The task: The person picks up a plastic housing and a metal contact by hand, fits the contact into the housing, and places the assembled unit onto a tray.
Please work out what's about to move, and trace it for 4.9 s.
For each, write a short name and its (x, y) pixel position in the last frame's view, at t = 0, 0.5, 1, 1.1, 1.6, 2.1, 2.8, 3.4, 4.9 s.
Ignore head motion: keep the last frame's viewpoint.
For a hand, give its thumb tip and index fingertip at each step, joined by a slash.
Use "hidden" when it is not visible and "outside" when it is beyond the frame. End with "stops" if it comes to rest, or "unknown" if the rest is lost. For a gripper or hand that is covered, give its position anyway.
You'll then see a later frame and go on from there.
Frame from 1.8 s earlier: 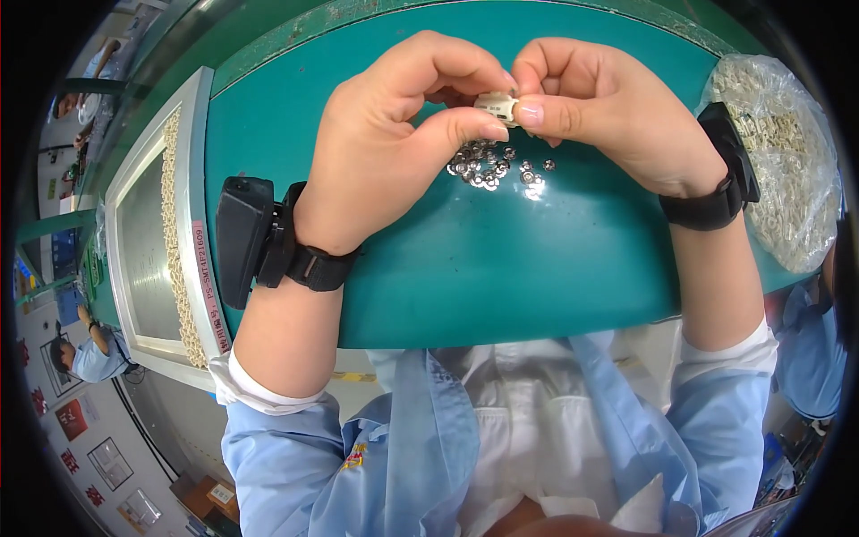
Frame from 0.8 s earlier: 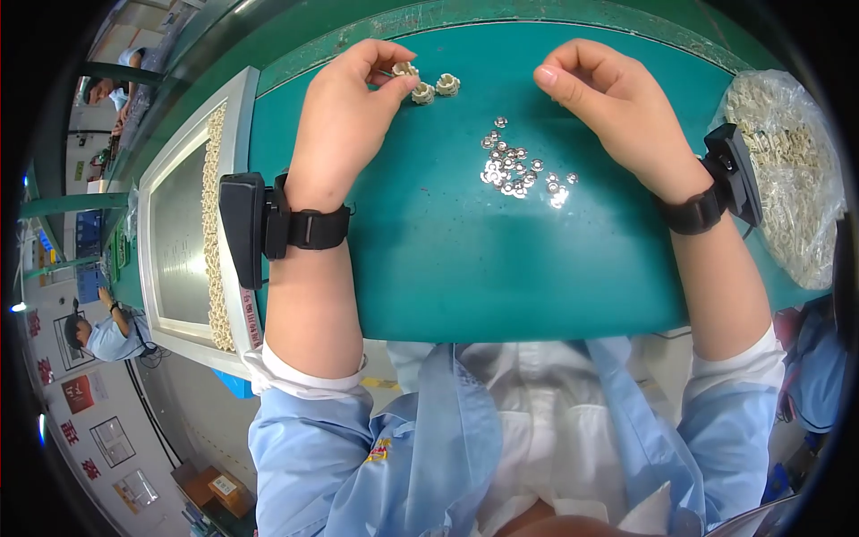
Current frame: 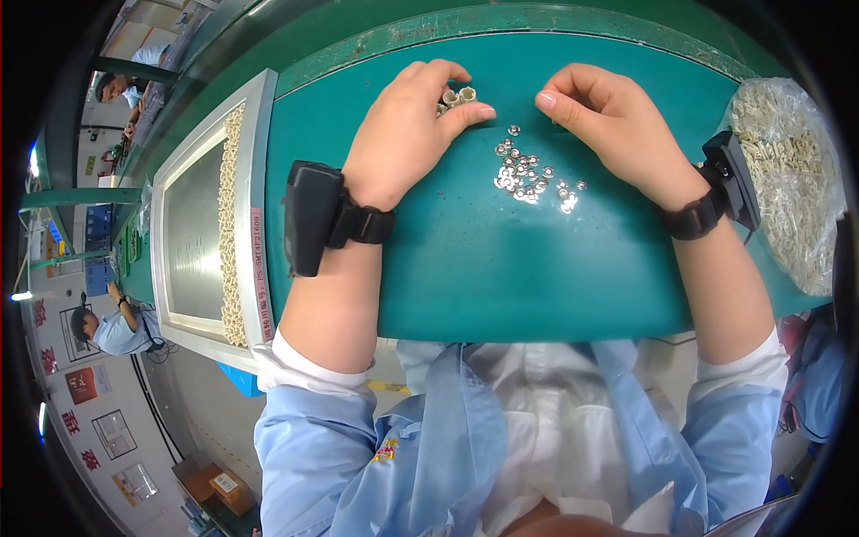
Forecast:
small bunch of assembled cream housings: (459, 97) (441, 84) hidden hidden hidden hidden hidden hidden hidden
left hand: (480, 114)/(462, 77) (466, 94)/(438, 75) (188, 202)/(177, 204) (190, 232)/(183, 237) (232, 255)/(227, 258) (220, 259)/(229, 260) (186, 270)/(194, 258) outside (465, 56)/(463, 55)
right hand: (540, 101)/(551, 111) (536, 101)/(544, 108) (544, 96)/(552, 105) (546, 95)/(553, 105) (548, 91)/(555, 101) (545, 95)/(554, 102) (546, 93)/(553, 100) (538, 86)/(539, 89) (752, 152)/(769, 142)

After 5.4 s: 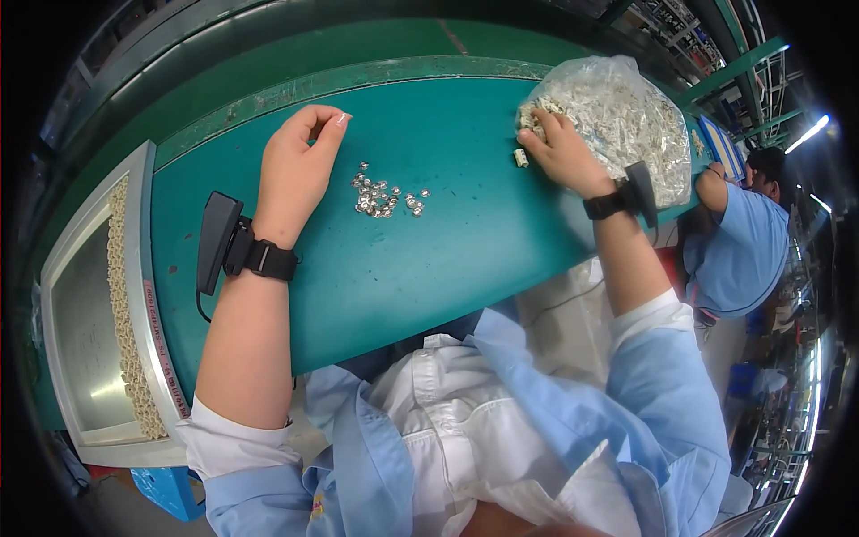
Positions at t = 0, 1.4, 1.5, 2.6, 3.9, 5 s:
handful of cream plastic housings: (534, 121) (403, 133) (400, 133) (385, 120) stops
left hand: (345, 117)/(341, 120) (346, 139)/(348, 135) (349, 141)/(352, 136) (346, 139)/(349, 133) (336, 135)/(332, 116) (350, 144)/(344, 126)
right hand: (523, 135)/(535, 110) (435, 114)/(429, 112) (434, 123)/(427, 120) (413, 149)/(384, 137) (391, 141)/(376, 118) (390, 144)/(382, 130)

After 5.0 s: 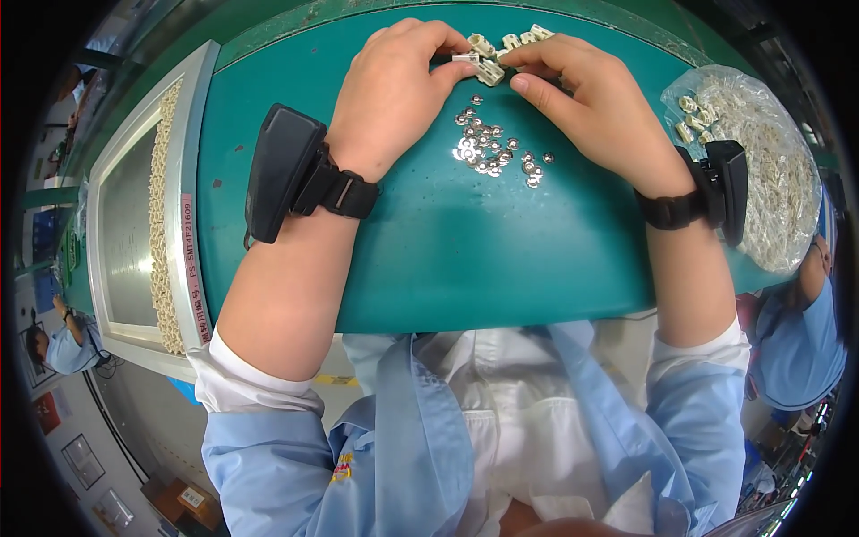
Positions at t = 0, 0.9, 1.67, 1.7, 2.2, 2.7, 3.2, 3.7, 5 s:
handful of cream plastic housings: (513, 48) (516, 45) (540, 51) stops
cream plastic housing: (467, 60) (482, 67) (456, 38) (458, 39) (463, 41) (472, 48) (471, 40) (484, 59) (497, 90)
small round metal contact: (476, 99) (476, 99) (476, 99) (476, 99) (475, 102) (487, 93) (501, 83) (517, 71) hidden
left hand: (466, 68)/(461, 44) (481, 79)/(485, 55) (467, 43)/(465, 31) (467, 44)/(465, 30) (470, 43)/(470, 36) (480, 48)/(479, 41) (447, 24)/(478, 37) (470, 36)/(489, 54) (503, 56)/(497, 83)
right hand: (519, 81)/(511, 61) (518, 82)/(509, 64) (517, 107)/(504, 85) (521, 104)/(508, 82) (504, 111)/(491, 91) (512, 118)/(516, 109) (521, 90)/(508, 75) (530, 72)/(512, 59) (513, 92)/(522, 82)

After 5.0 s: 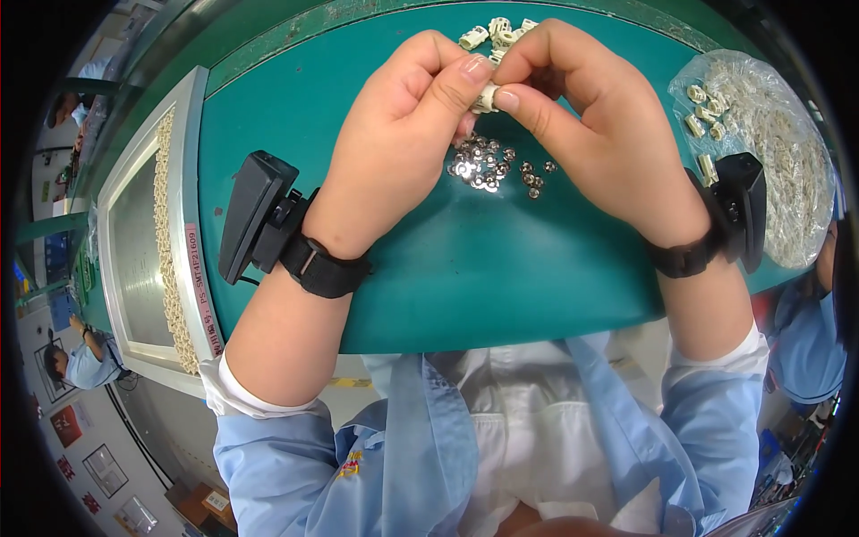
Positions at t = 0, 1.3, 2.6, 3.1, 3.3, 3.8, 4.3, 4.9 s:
cream plastic housing: (485, 98) (480, 94) (496, 80) (478, 69) (459, 55) (525, 124) (483, 80) (493, 77)
small round metal contact: hidden (484, 97) hidden hidden hidden hidden (522, 39) (516, 65)
left hand: (486, 60)/(484, 90) (452, 43)/(479, 82) (488, 82)/(488, 70) (471, 56)/(475, 51) (444, 40)/(461, 47) (513, 89)/(530, 66) (456, 50)/(503, 58) (461, 49)/(490, 61)
right hand: (503, 99)/(511, 87) (520, 108)/(493, 69) (509, 75)/(472, 80) (512, 82)/(475, 63) (526, 68)/(495, 31) (552, 69)/outside (543, 49)/(520, 14) (530, 62)/(507, 51)

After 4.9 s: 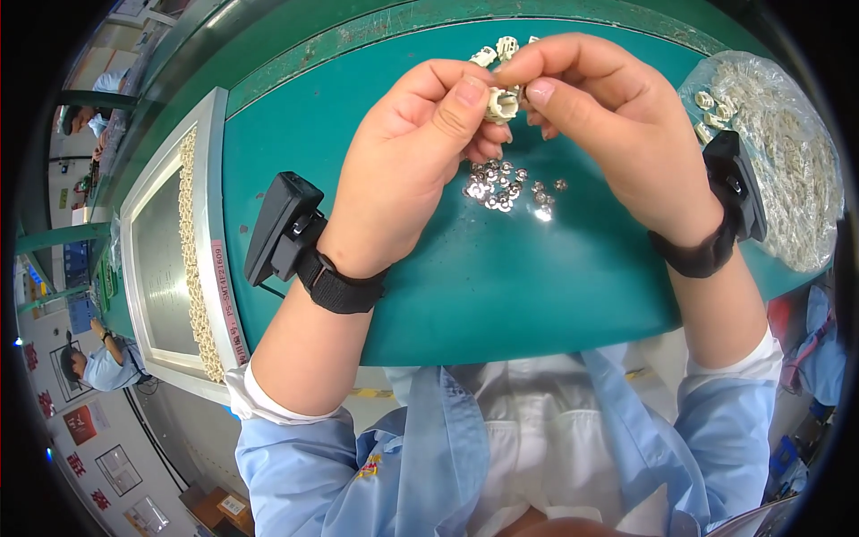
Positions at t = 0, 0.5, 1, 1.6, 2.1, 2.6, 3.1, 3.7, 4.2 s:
cream plastic housing: (501, 105) (506, 109) (502, 111) (505, 127) (497, 114) (504, 128) (497, 114) (493, 114) (489, 113)
small round metal contact: (522, 90) hidden hidden hidden hidden hidden hidden hidden (499, 112)
left hand: (468, 79)/(498, 87) (483, 90)/(495, 87) (482, 98)/(482, 90) (482, 101)/(487, 103) (482, 110)/(470, 99) (478, 103)/(482, 109) (489, 120)/(470, 98) (497, 135)/(466, 104) (490, 132)/(465, 96)
right hand: (536, 88)/(513, 76) (525, 100)/(513, 87) (517, 114)/(514, 99) (523, 126)/(523, 109) (524, 120)/(527, 107) (525, 124)/(519, 110) (525, 111)/(519, 98) (523, 114)/(512, 99) (529, 112)/(518, 93)

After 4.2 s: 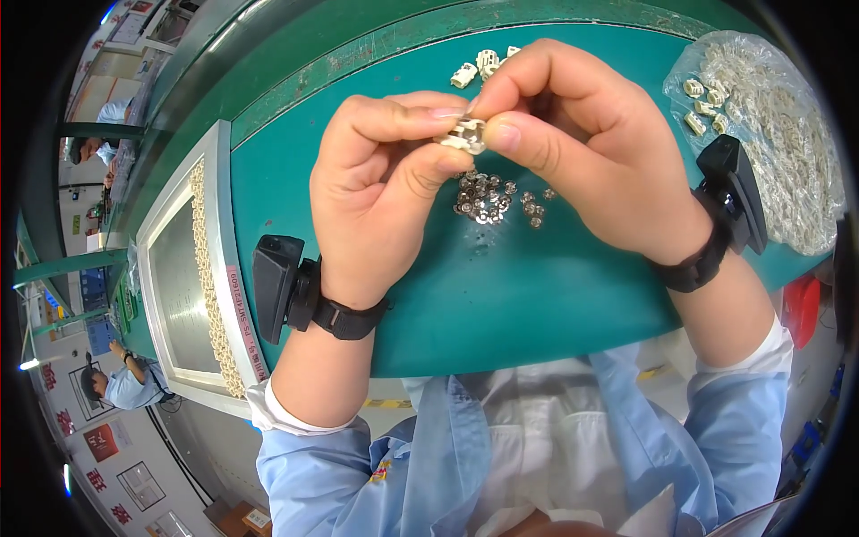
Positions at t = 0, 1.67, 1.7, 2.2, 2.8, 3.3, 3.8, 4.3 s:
cream plastic housing: (464, 136) (396, 128) (396, 128) hidden hidden hidden hidden hidden
small round metal contact: (474, 134) (396, 126) (396, 126) hidden hidden hidden hidden hidden
cream plastic housing: hidden (521, 103) (521, 106) (496, 122) (409, 88) (442, 101) (452, 103) (458, 109)
small round metal contact: hidden hidden hidden hidden hidden hidden (505, 182) (504, 125)
left hand: (462, 157)/(436, 126) (420, 132)/(406, 107) (424, 132)/(409, 106) (480, 131)/(467, 91) (403, 93)/(413, 71) (436, 103)/(447, 85) (447, 108)/(457, 90) (443, 114)/(453, 82)
right hand: (497, 134)/(487, 115) (532, 110)/(529, 86) (530, 111)/(529, 87) (494, 143)/(482, 108) (513, 183)/(507, 166) (520, 167)/(524, 159) (525, 176)/(525, 164) (520, 129)/(502, 117)

